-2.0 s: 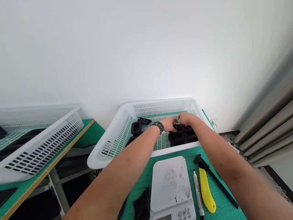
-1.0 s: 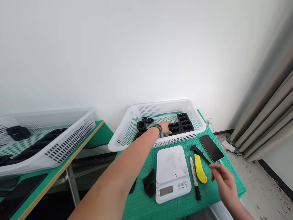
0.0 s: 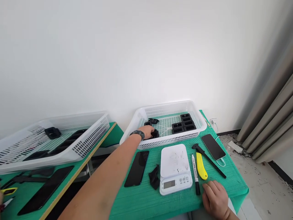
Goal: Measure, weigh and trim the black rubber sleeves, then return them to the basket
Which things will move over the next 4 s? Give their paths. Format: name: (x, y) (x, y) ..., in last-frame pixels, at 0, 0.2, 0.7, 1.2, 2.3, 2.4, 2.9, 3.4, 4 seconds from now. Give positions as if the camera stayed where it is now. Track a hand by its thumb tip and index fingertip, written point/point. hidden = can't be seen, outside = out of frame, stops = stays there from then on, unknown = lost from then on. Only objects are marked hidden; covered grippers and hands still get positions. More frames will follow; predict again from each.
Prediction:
black rubber sleeve: (154, 132) (153, 125) (161, 155) (172, 163) (172, 153) (173, 154) (172, 155) (176, 157) (176, 160)
left hand: (157, 133)/(156, 131) (156, 123)/(153, 124) (161, 152)/(163, 154) (173, 157)/(175, 164) (171, 153)/(174, 152) (171, 153)/(173, 152) (172, 152)/(175, 145) (174, 155)/(178, 148) (175, 156)/(175, 160)
right hand: (205, 189)/(202, 188) (206, 189)/(202, 188) (207, 182)/(203, 183) (180, 161)/(178, 148) (177, 158)/(174, 144) (178, 158)/(175, 143) (180, 157)/(175, 147) (178, 163)/(174, 150) (179, 160)/(175, 157)

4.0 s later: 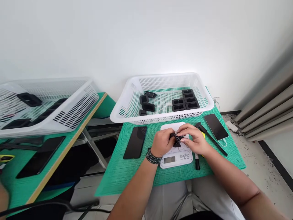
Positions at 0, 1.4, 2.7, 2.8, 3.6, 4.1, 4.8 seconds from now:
black rubber sleeve: (176, 140) (179, 129) (179, 140) (182, 142) (184, 142) (185, 141) (184, 144)
left hand: (175, 135)/(174, 139) (176, 133)/(178, 120) (177, 138)/(178, 143) (179, 140)/(179, 144) (180, 140)/(182, 146) stops
right hand: (180, 141)/(176, 137) (176, 135)/(179, 124) (183, 134)/(183, 141) (186, 133)/(185, 142) (188, 131)/(187, 143) (189, 129)/(188, 142) (184, 129)/(186, 143)

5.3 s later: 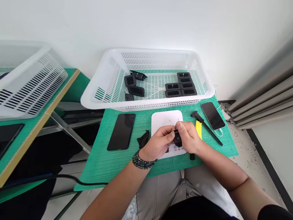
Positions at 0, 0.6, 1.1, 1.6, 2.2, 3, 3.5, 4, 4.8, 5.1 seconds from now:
black rubber sleeve: (178, 138) (178, 139) (179, 138) (179, 133) (180, 135) (177, 133) (177, 133) (173, 133) (174, 122) (176, 115)
left hand: (176, 133)/(174, 139) (177, 133)/(176, 141) (176, 133)/(178, 138) (176, 125)/(176, 131) (175, 126)/(177, 132) (175, 127)/(173, 131) (175, 126)/(172, 133) (172, 126)/(170, 131) (164, 127)/(174, 117) (169, 124)/(168, 112)
right hand: (177, 122)/(180, 136) (178, 124)/(180, 139) (177, 122)/(181, 136) (179, 115)/(179, 128) (176, 116)/(177, 127) (178, 117)/(177, 128) (177, 117)/(181, 128) (172, 128)/(178, 132) (183, 118)/(180, 118) (185, 112)/(182, 113)

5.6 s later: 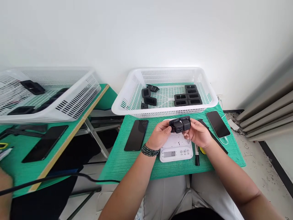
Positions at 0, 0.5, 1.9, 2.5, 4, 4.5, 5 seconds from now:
black rubber sleeve: (180, 125) (180, 138) (177, 126) (177, 126) (177, 124) (176, 123) (175, 123)
yellow utility knife: (202, 150) (202, 150) (202, 150) (202, 150) (201, 135) (188, 129) (194, 118)
left hand: (171, 126)/(175, 124) (169, 130)/(174, 135) (163, 124)/(168, 123) (169, 124)/(172, 124) (178, 130)/(177, 127) (177, 130)/(175, 127) (177, 131)/(174, 129)
right hand: (190, 123)/(187, 123) (189, 146)/(186, 143) (205, 121)/(202, 123) (208, 149)/(204, 149) (213, 143)/(203, 137) (191, 133)/(189, 127) (194, 125)/(192, 123)

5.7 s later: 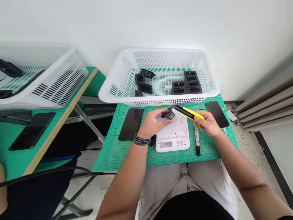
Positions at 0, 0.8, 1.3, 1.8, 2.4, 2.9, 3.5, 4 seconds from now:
black rubber sleeve: (168, 114) (169, 116) (168, 116) (169, 115) (175, 116) (172, 114) stops

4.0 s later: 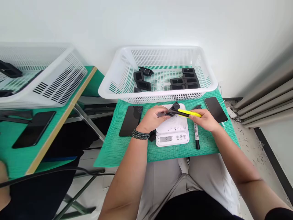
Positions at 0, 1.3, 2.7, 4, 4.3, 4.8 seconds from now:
black rubber sleeve: (171, 111) (175, 109) (170, 111) (168, 111) (164, 113) (165, 113)
yellow utility knife: (187, 114) (191, 107) (190, 108) (191, 106) (186, 111) (185, 113)
left hand: (171, 116)/(170, 114) (176, 123)/(171, 110) (170, 112)/(170, 110) (170, 117)/(167, 115) (165, 111)/(163, 116) (171, 116)/(171, 112)

